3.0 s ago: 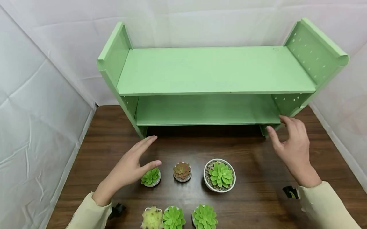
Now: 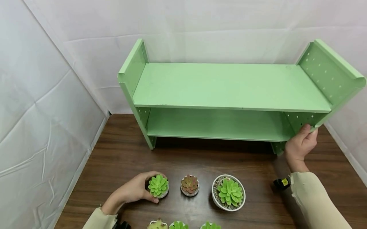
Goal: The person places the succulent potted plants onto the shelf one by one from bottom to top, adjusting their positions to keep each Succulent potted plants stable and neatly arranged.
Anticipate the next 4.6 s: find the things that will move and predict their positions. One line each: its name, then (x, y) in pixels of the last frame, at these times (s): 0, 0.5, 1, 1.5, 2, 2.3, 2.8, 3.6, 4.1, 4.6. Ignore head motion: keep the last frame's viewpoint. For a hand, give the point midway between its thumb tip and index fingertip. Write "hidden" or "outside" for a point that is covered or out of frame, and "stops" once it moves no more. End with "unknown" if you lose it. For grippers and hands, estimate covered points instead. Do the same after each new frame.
small green succulent in white pot: (158, 186) (160, 181) (162, 169) (164, 159) (164, 150) (165, 147) (163, 140) (164, 135) (165, 132) (165, 130)
left hand: (165, 186) (167, 180) (168, 168) (170, 159) (168, 150) (169, 147) (168, 140) (167, 136) (169, 132) (170, 130)

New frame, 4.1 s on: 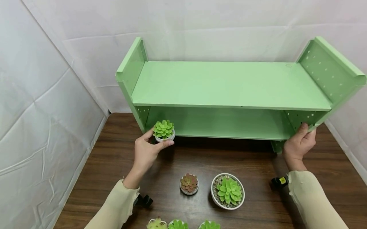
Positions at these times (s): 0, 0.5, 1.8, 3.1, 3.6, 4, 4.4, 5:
small green succulent in white pot: (164, 131) (164, 128) (167, 123) (170, 120) stops
left hand: (168, 131) (170, 129) (171, 124) (173, 121) stops

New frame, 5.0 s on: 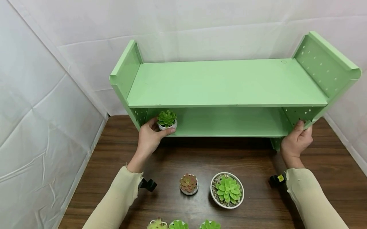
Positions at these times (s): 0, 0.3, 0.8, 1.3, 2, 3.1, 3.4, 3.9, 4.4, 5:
left hand: (171, 122) (172, 122) (172, 122) (171, 121) (168, 122) (166, 125) (166, 125) (165, 127) (164, 128) (160, 131)

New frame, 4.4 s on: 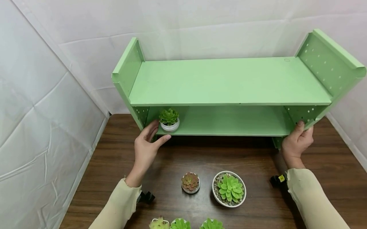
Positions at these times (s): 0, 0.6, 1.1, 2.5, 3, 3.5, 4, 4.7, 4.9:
left hand: (166, 127) (162, 130) (163, 135) (179, 151) (187, 164) (190, 172) (192, 178) stops

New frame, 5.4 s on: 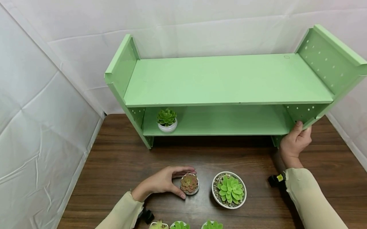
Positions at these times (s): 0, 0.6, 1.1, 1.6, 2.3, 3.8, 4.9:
small reddish-brown succulent in white pot: (190, 184) (190, 183) (190, 184) (190, 183) (190, 181) (191, 168) (192, 156)
left hand: (192, 180) (193, 182) (193, 183) (193, 183) (193, 179) (195, 167) (194, 156)

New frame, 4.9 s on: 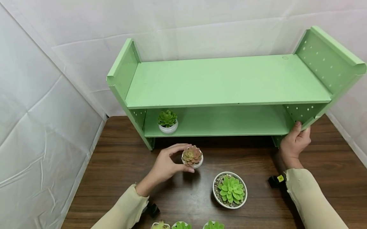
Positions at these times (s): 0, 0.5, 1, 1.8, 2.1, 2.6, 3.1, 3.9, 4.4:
small reddish-brown succulent in white pot: (193, 156) (194, 153) (195, 148) (197, 146) (199, 143) (203, 139) (204, 137) (203, 131) (205, 130)
left hand: (195, 156) (196, 152) (198, 148) (198, 144) (201, 142) (205, 139) (206, 137) (205, 132) (208, 130)

